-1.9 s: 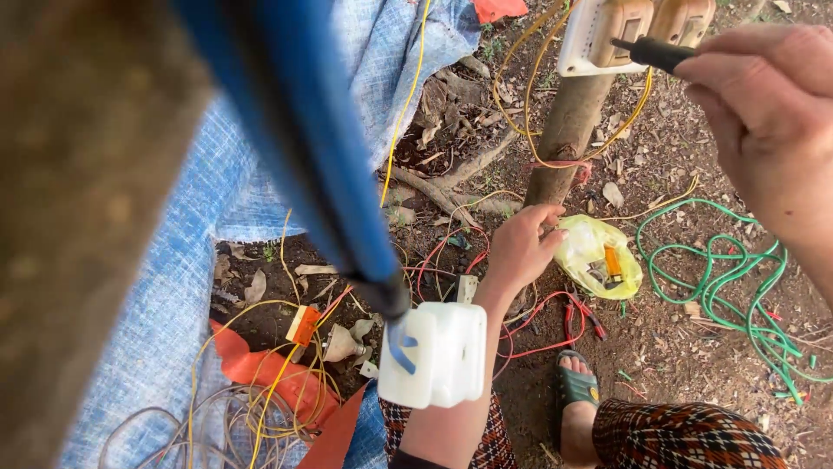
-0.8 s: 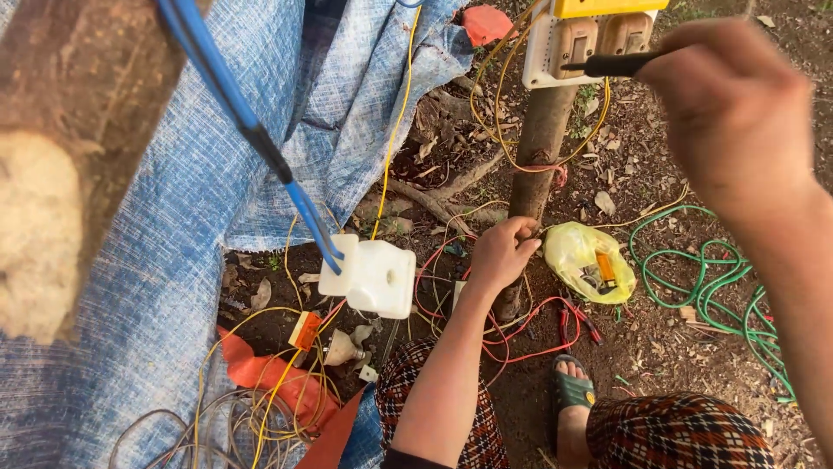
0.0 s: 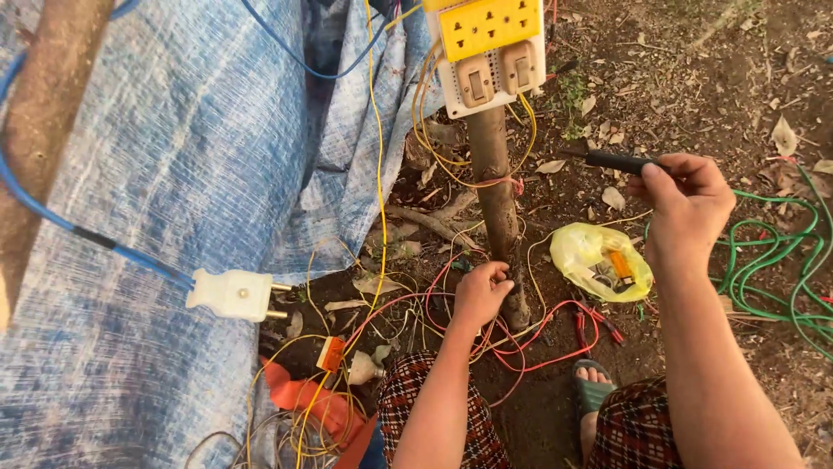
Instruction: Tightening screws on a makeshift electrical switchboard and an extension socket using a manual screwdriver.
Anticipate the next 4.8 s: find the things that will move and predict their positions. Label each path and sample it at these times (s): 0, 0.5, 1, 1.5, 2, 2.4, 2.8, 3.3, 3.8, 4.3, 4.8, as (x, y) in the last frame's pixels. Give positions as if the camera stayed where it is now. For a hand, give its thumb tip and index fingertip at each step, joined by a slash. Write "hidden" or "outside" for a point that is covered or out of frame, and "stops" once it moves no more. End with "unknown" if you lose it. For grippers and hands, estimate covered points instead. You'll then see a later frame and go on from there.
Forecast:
black-handled screwdriver: (620, 162) (635, 159) (582, 73) (560, 72) (545, 84) (553, 87) (551, 91) (558, 89) stops
left hand: (507, 286)/(505, 267) (544, 343)/(544, 322) (506, 143)/(505, 124) (553, 110)/(559, 95) (537, 93)/(557, 81) (544, 92)/(560, 79) (547, 95)/(560, 75) stops
right hand: (654, 168)/(666, 161) (666, 165)/(679, 150) (606, 79)/(625, 60) (587, 84)/(600, 66) (562, 108)/(568, 84) (572, 96)/(600, 89) (572, 111)/(581, 92) (581, 107)/(605, 87) (579, 104)/(601, 85) (585, 107)/(590, 81) (585, 104)/(592, 83)

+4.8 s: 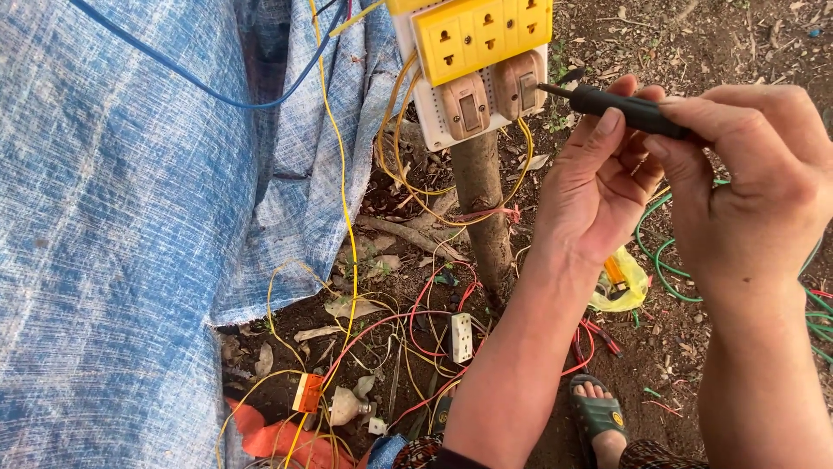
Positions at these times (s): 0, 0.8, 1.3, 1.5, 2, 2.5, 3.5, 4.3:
black-handled screwdriver: (622, 108) (628, 108) (631, 106) (631, 110) (631, 107) (635, 109) (597, 116) (592, 118)
left hand: (613, 122)/(624, 85) (614, 121)/(627, 86) (620, 123)/(632, 89) (618, 123)/(631, 89) (619, 123)/(632, 87) (628, 124)/(635, 94) (582, 117)/(599, 102) (584, 125)/(603, 101)
right hand: (658, 128)/(678, 103) (660, 128)/(684, 97) (661, 128)/(711, 94) (663, 133)/(692, 92) (658, 127)/(701, 95) (672, 131)/(702, 108) (622, 135)/(641, 114) (622, 141)/(660, 115)

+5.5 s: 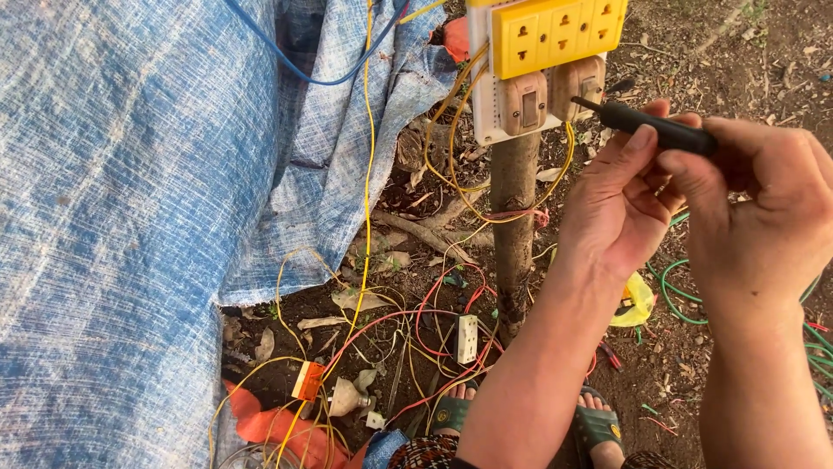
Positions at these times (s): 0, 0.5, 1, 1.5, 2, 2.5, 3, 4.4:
black-handled screwdriver: (648, 125) (656, 129) (639, 131) (635, 129) (639, 133) (628, 132) (651, 131) (729, 128)
left hand: (646, 136)/(656, 111) (638, 137)/(648, 110) (630, 134)/(644, 106) (622, 133)/(638, 101) (618, 130)/(632, 98) (608, 133)/(614, 101) (584, 135)/(576, 131) (533, 122)/(563, 73)
right hand: (676, 150)/(717, 129) (696, 172)/(731, 153) (670, 158)/(688, 129) (669, 154)/(714, 130) (672, 156)/(685, 142) (663, 161)/(667, 151) (671, 149)/(699, 120) (745, 134)/(778, 112)

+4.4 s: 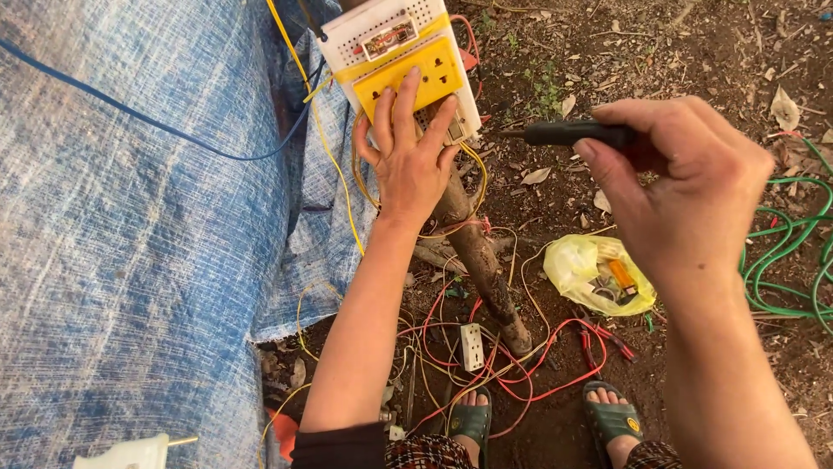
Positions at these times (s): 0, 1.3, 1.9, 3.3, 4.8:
black-handled screwdriver: (573, 133) (652, 117) (550, 304) (532, 168) (466, 155)
left hand: (453, 146)/(454, 101) (422, 236)/(402, 209) (449, 296)/(438, 272) (430, 157)/(414, 113) (420, 166)/(413, 114)
right hand: (592, 133)/(605, 110) (689, 108)/(731, 78) (557, 305)/(561, 278) (552, 160)/(575, 142) (443, 142)/(442, 133)

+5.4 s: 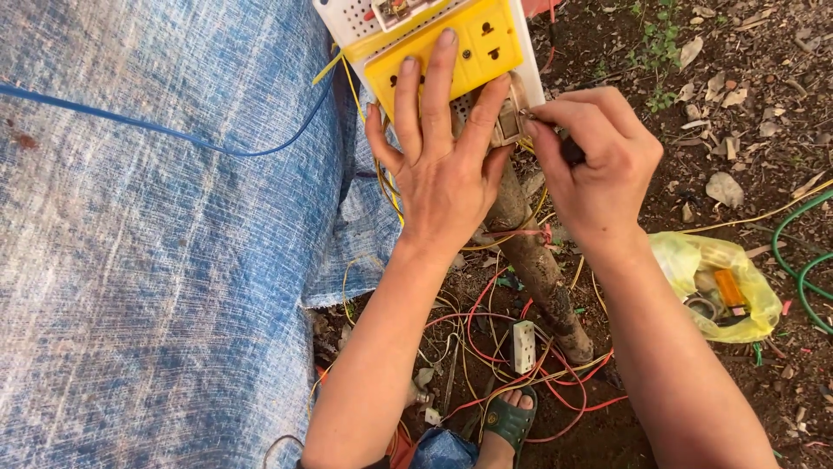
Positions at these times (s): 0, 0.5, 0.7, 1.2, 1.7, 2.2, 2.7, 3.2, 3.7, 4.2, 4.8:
black-handled screwdriver: (573, 151) (672, 190) (673, 195) (655, 187) (580, 155) (574, 155) (573, 159) (569, 154) (566, 156) (562, 160) (614, 156)
small metal screw: (525, 113) (615, 151) (617, 155) (606, 176) hidden hidden hidden hidden hidden hidden (556, 142)
left hand: (502, 140)/(504, 78) (504, 149)/(510, 92) (500, 152)/(510, 92) (501, 164)/(505, 97) (402, 119)/(393, 84) (492, 137)/(460, 101) (527, 137)/(516, 85) (527, 141)/(520, 98) (539, 143)/(527, 98) (541, 141)/(524, 100) (532, 136)/(516, 97)
right hand: (536, 120)/(541, 106) (626, 159)/(635, 151) (627, 165)/(636, 155) (612, 169)/(635, 170) (536, 164)/(545, 53) (532, 168)/(560, 44) (530, 175)/(549, 52) (530, 176)/(558, 69) (532, 178)/(564, 77) (526, 184)/(556, 83) (566, 157)/(570, 130)

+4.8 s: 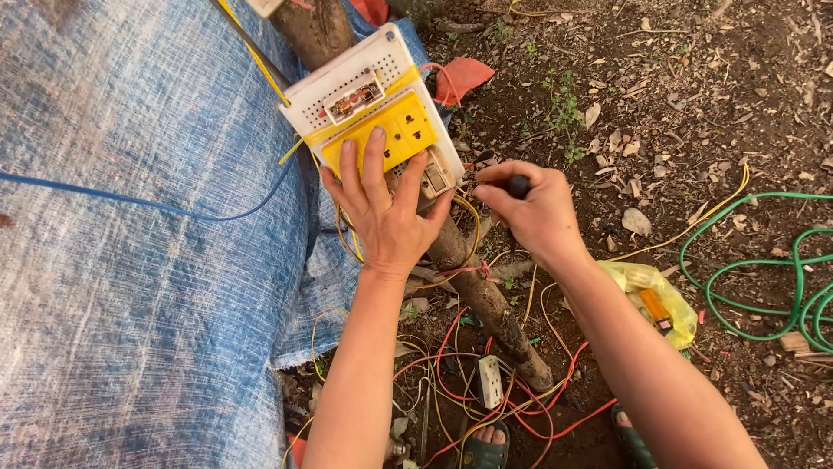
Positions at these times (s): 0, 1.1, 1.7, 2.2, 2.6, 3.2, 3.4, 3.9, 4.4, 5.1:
black-handled screwdriver: (518, 188) (484, 176) (487, 179) (486, 170) (474, 173) (479, 174) (511, 195) (548, 197) (489, 201) (501, 196)
small metal screw: (469, 184) (436, 166) (438, 164) (439, 164) (432, 164) (439, 166) hidden hidden hidden hidden
left hand: (449, 181)/(424, 154) (446, 181)/(418, 151) (446, 181)/(418, 147) (444, 179)/(417, 146) (440, 180)/(415, 146) (441, 178)/(416, 147) (448, 176)/(416, 147) (443, 168)/(413, 144) (437, 156)/(407, 135) (437, 155)/(409, 131)
right hand: (479, 195)/(478, 172) (441, 174)/(441, 159) (445, 169)/(447, 161) (447, 175)/(447, 161) (445, 174)/(443, 169) (445, 181)/(447, 165) (475, 202)/(479, 175) (557, 202)/(560, 183) (487, 196)/(503, 196) (499, 193)/(516, 192)

